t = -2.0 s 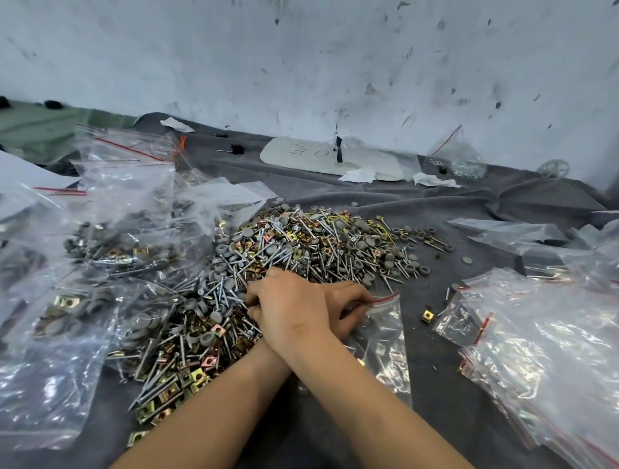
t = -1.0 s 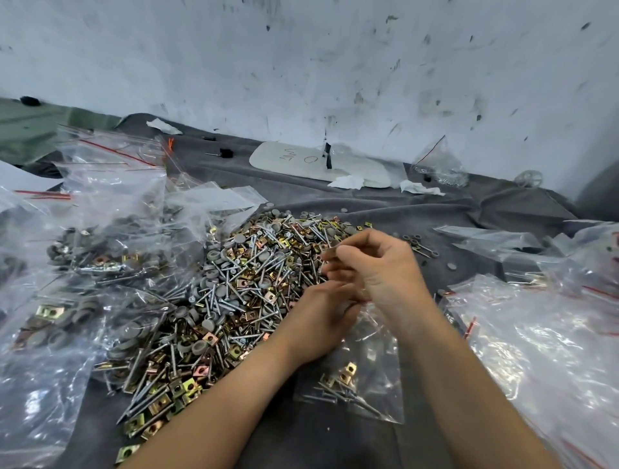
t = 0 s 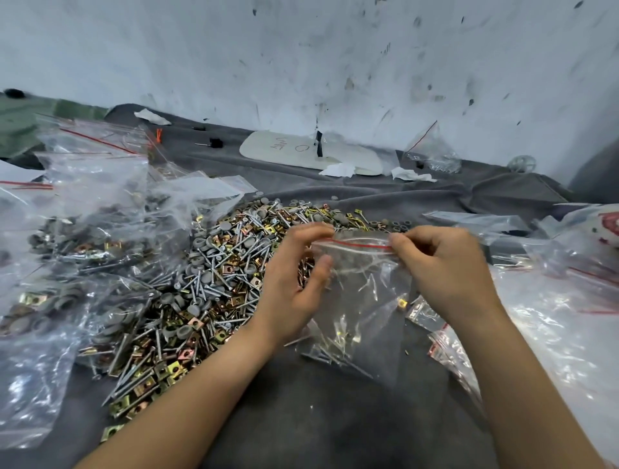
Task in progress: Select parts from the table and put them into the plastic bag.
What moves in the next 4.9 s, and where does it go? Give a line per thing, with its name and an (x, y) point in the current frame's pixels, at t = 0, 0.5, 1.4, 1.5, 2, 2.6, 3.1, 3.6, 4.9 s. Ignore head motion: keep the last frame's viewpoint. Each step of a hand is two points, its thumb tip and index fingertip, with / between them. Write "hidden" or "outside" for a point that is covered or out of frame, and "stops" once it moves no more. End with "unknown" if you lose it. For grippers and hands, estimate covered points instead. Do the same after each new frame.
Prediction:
clear zip bag with red seal holding hardware: (356, 308) (390, 293) (388, 320) (388, 309) (334, 295) (347, 301) (353, 300) (348, 301) (347, 289)
left hand: (332, 250)/(333, 231) (260, 286)/(271, 271) (376, 262)/(385, 246) (381, 254)/(387, 237) (342, 226)/(354, 217) (232, 265)/(243, 241) (231, 263)/(248, 237) (227, 264)/(236, 249) (366, 223)/(364, 219)
right hand: (390, 234)/(387, 254) (391, 255)/(380, 251) (388, 258)/(363, 243) (403, 252)/(376, 234) (365, 261)/(372, 266) (382, 248)/(378, 240) (389, 247)/(382, 240) (383, 250)/(376, 242) (421, 231)/(411, 235)

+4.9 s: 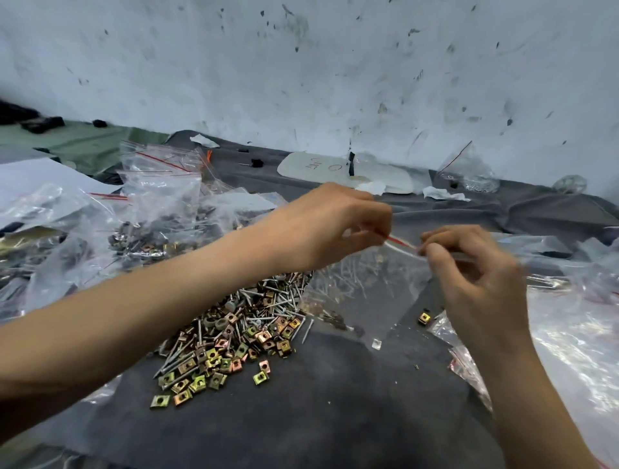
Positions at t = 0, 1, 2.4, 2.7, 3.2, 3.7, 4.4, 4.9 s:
left hand: (380, 231)/(379, 228) (281, 253)/(285, 248) (294, 271)/(291, 262) (285, 272)/(296, 252) (300, 265)/(307, 243) (382, 237)/(374, 226) (283, 257)/(289, 250) (295, 268)/(296, 258)
right hand: (429, 239)/(420, 242) (404, 266)/(401, 264) (406, 247)/(404, 244) (403, 247)/(401, 245) (401, 248)/(397, 244) (396, 239)/(386, 248) (407, 234)/(395, 246) (408, 233)/(394, 244)

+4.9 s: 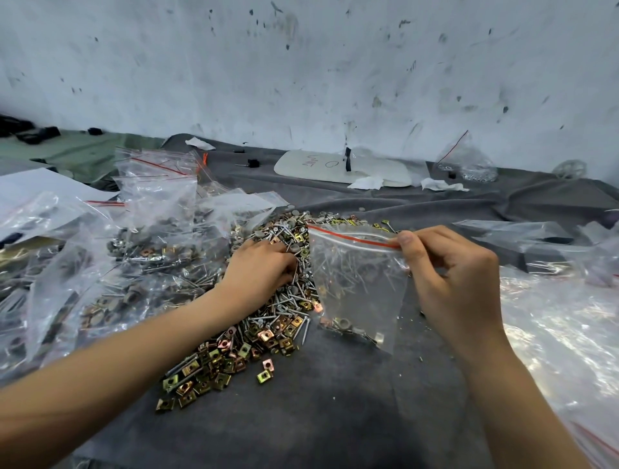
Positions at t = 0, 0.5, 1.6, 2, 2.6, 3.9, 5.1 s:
left hand: (296, 270)/(296, 260) (334, 204)/(329, 199) (277, 260)/(282, 250) (284, 247)/(278, 243) (357, 229)/(355, 230) (299, 245)/(298, 238) (296, 226)/(306, 224)

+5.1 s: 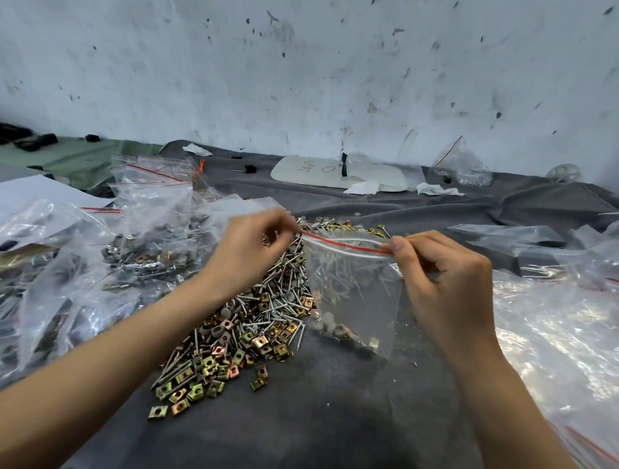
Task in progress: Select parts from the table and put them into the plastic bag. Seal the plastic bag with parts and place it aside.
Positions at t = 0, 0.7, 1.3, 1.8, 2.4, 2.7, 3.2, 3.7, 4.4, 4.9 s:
clear zip bag with red seal holding hardware: (351, 292) (350, 293) (354, 296) (366, 286) (379, 296) (377, 304) (374, 304) (373, 306) (378, 309) (379, 307)
left hand: (289, 230)/(299, 228) (292, 283)/(290, 275) (366, 252)/(360, 240) (331, 240)/(354, 218) (334, 258)/(349, 226) (348, 267)/(370, 218) (366, 268)/(376, 231) (368, 268)/(358, 272) (362, 268)/(353, 274) (351, 270)/(345, 277)
right hand: (396, 238)/(388, 249) (396, 236)/(388, 250) (390, 238)/(383, 249) (403, 246)/(411, 218) (415, 256)/(426, 218) (379, 274)/(388, 270) (364, 267)/(371, 270) (368, 263)/(375, 269) (379, 264)/(387, 266) (390, 267)/(401, 262)

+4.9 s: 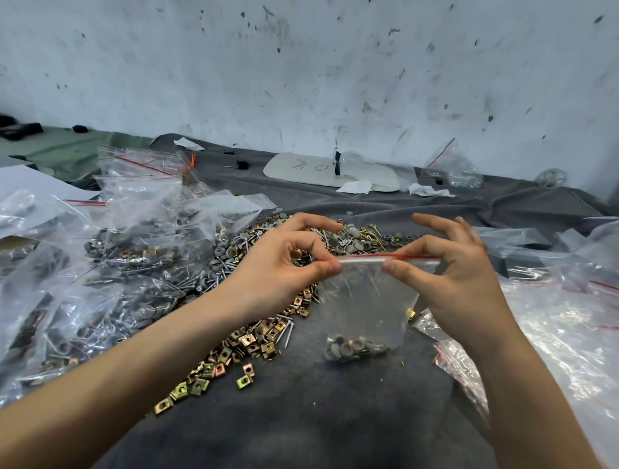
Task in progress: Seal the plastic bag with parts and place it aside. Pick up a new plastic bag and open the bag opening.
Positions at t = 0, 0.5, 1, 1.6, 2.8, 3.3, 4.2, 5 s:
clear zip bag with red seal holding hardware: (368, 305) (368, 304) (364, 308) (325, 270) hidden hidden hidden hidden
empty clear zip bag with red seal: hidden hidden hidden hidden (488, 251) (406, 304) (404, 299) (387, 341)
left hand: (341, 267)/(335, 274) (336, 263)/(323, 276) (355, 262)/(343, 272) (315, 205)/(311, 230) (340, 282)/(358, 254) (338, 274)/(354, 266) (366, 317)/(372, 323) (355, 309)/(360, 298)
right hand: (380, 265)/(390, 260) (386, 261)/(400, 267) (389, 262)/(399, 272) (413, 230)/(408, 246) (474, 238)/(471, 239) (424, 254)/(420, 257) (430, 277)/(423, 271) (413, 265)/(404, 255)

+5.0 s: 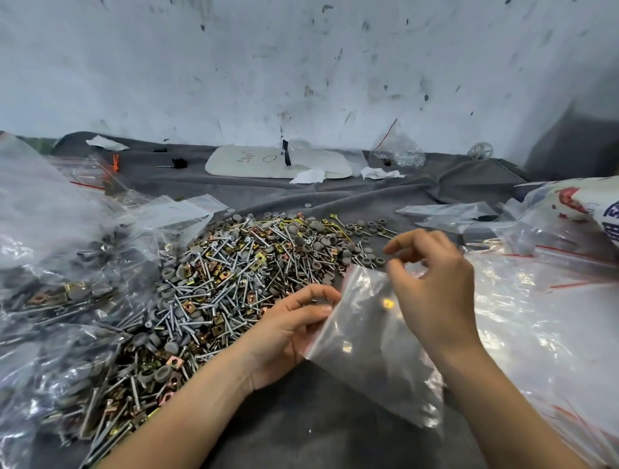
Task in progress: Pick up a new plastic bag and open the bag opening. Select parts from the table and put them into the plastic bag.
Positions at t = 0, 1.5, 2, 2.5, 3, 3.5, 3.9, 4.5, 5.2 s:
empty clear zip bag with red seal: (377, 346) (366, 384) (396, 384) (382, 403) (360, 396) (348, 363) (343, 346) (313, 330) (331, 319)
yellow square clip nut: (388, 304) (380, 304) (385, 295) (390, 285) (390, 285) (390, 285) (390, 285) (390, 285) hidden
silver screw: hidden hidden hidden hidden (299, 298) (349, 274) (325, 342) (288, 370) (310, 359)
left hand: (338, 317)/(342, 305) (338, 308)/(328, 332) (337, 320)/(347, 324) (346, 342)/(355, 343) (338, 333)/(338, 339) (315, 293)/(325, 297) (293, 287)/(308, 290) (255, 267)/(271, 270) (283, 272)/(289, 274)
right hand: (391, 259)/(382, 251) (376, 306)/(366, 303) (370, 277)/(360, 270) (317, 293)/(307, 285) (307, 299)/(305, 293) (350, 274)/(353, 269) (360, 247)/(347, 247) (317, 285)/(318, 290) (353, 233)/(351, 237)

